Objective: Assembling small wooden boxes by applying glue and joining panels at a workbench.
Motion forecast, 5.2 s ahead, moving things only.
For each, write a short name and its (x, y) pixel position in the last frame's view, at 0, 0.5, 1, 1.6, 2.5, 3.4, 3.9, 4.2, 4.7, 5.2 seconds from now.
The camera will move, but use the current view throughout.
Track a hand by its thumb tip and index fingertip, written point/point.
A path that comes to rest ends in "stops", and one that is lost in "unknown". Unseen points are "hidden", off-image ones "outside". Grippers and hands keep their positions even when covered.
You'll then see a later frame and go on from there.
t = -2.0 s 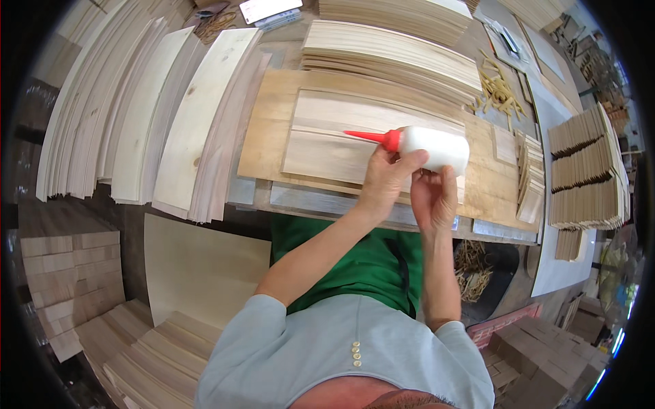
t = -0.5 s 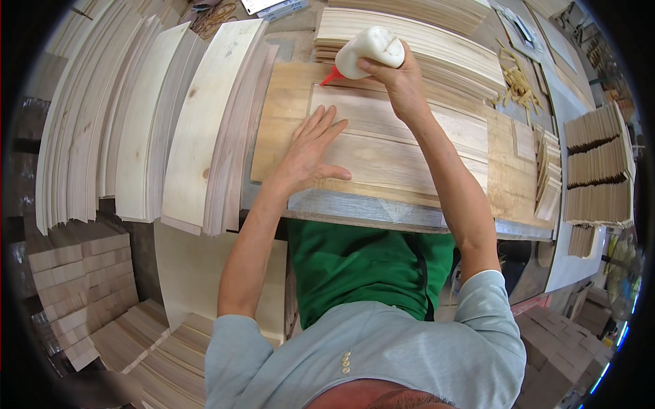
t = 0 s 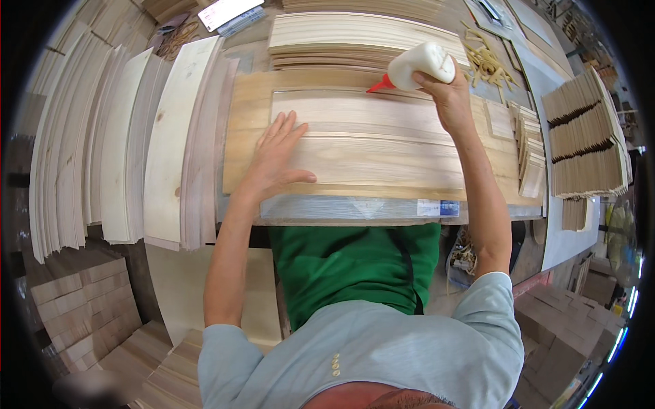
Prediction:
white glue bottle with red nozzle: (418, 67) (494, 95) (489, 107) (311, 100) (499, 133) (501, 122) (503, 135) (506, 149) (508, 171) (510, 200)
left hand: (313, 181)/(306, 125) (308, 181)/(302, 126) (294, 167)/(279, 110) (288, 169)/(270, 113) (282, 171)/(271, 113) (352, 191)/(367, 126) stops
right hand: (415, 74)/(423, 55) (494, 99)/(503, 82) (494, 111)/(491, 94) (305, 112)/(318, 81) (498, 140)/(507, 118) (505, 122)/(507, 116) (509, 136)/(511, 130) (512, 152)/(513, 142) (512, 175)/(515, 164) (516, 205)/(519, 192)

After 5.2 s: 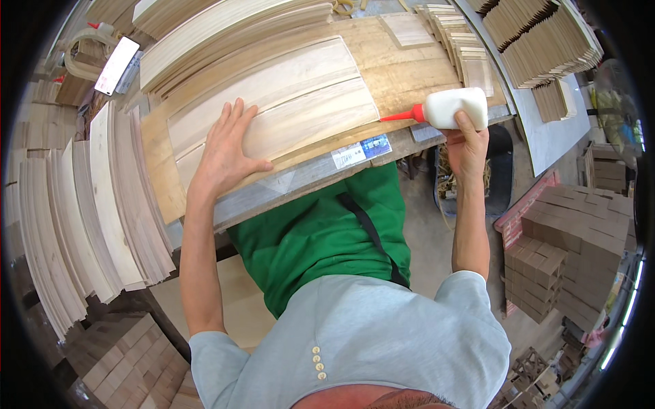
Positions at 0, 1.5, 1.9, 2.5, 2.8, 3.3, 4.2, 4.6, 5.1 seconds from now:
white glue bottle with red nozzle: (451, 109) (144, 147) (143, 115) (147, 79) (163, 49) (392, 28) (377, 23) stops
right hand: (460, 113)/(460, 96) (148, 154)/(142, 133) (146, 120)/(143, 101) (148, 82)/(145, 68) (162, 45)/(166, 33) (394, 36)/(390, 20) (410, 241)/(405, 240) (415, 284)/(411, 283) (389, 265)/(394, 266)

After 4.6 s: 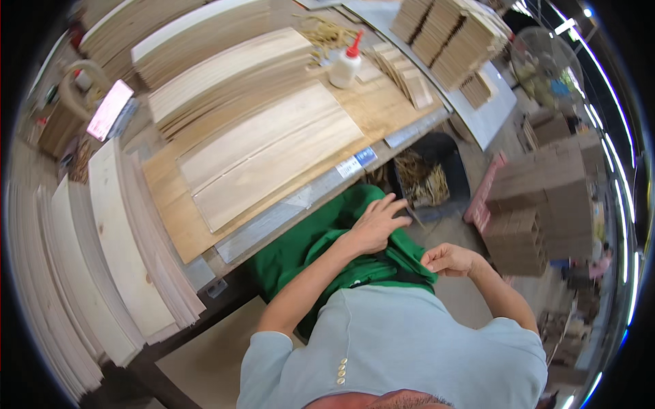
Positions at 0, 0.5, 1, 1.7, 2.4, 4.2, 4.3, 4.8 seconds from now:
light blue face mask: hidden hidden hidden hidden (452, 244) (351, 127) (350, 128) (330, 152)
left hand: (387, 220)/(402, 214) (363, 292)/(376, 286) (388, 285)/(392, 273) (371, 242)/(370, 227) (357, 221)/(363, 209) (326, 142)/(322, 129) (325, 142)/(319, 131) (314, 132)/(308, 131)
right hand: (429, 256)/(425, 257) (398, 256)/(402, 258) (414, 255)/(411, 257) (375, 233)/(370, 221) (464, 249)/(456, 242) (365, 105)/(354, 101) (369, 106)/(359, 102) (372, 132)/(385, 84)

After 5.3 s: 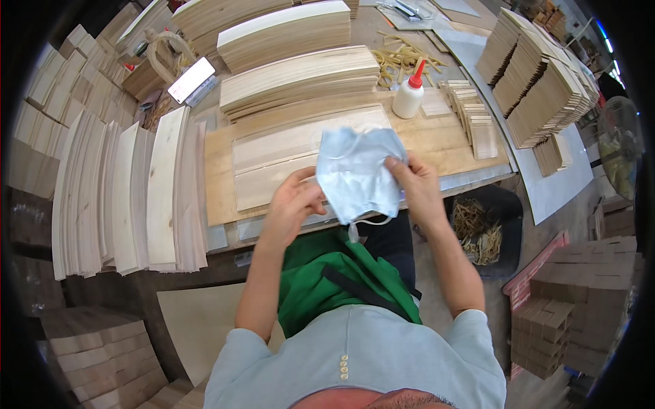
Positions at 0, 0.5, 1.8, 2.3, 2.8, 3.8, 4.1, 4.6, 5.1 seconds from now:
light blue face mask: (359, 172) (334, 216) hidden hidden hidden hidden hidden hidden hidden
small square wooden panel: (435, 103) (435, 103) (435, 103) (435, 103) (435, 103) (435, 103) (435, 103) (440, 112) (446, 122)
left hand: (316, 190)/(319, 172) (290, 191)/(287, 178) unknown
right hand: (388, 160)/(381, 164) (369, 181)/(372, 176) unknown

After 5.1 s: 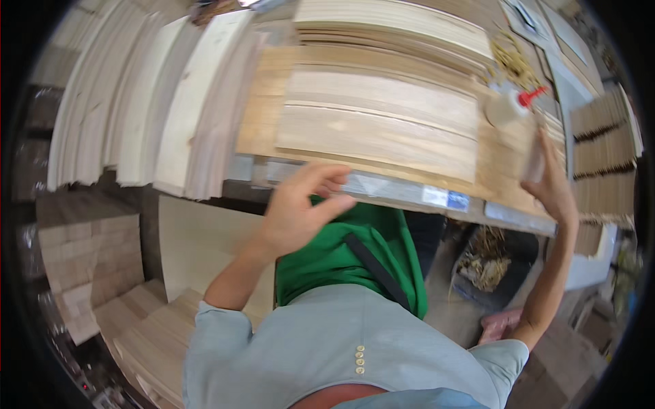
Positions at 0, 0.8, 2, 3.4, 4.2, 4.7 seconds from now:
long knotted wooden panel: (194, 95) (194, 95) (219, 47) (407, 109) stops
small square wooden panel: (535, 162) (429, 160) (462, 202) (508, 175) (500, 162) (492, 157)
left hand: (348, 202)/(348, 174) (363, 175)/(353, 139) (196, 77)/(188, 58) (371, 97)/(381, 83) (372, 103)/(380, 88) (374, 101)/(384, 89)
right hand: (528, 182)/(540, 131) (434, 181)/(433, 159) (467, 218)/(465, 200) (506, 188)/(505, 183) (495, 177)/(494, 171) (481, 170)/(483, 172)

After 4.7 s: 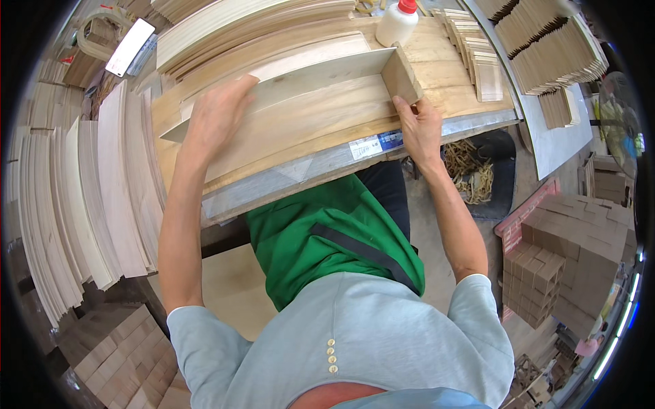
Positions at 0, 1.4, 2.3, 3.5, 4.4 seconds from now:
long knotted wooden panel: (290, 86) (274, 88) stops
small square wooden panel: (402, 78) (388, 79) (401, 79) stops
small square wooden panel: hidden (367, 134) (174, 159) stops
left hand: (251, 97)/(254, 80) (370, 171)/(362, 134) (185, 170)/(173, 158) stops
right hand: (397, 97)/(402, 97) (365, 188)/(368, 117) (424, 88)/(420, 67) (424, 88)/(419, 68) (250, 95)/(236, 95)

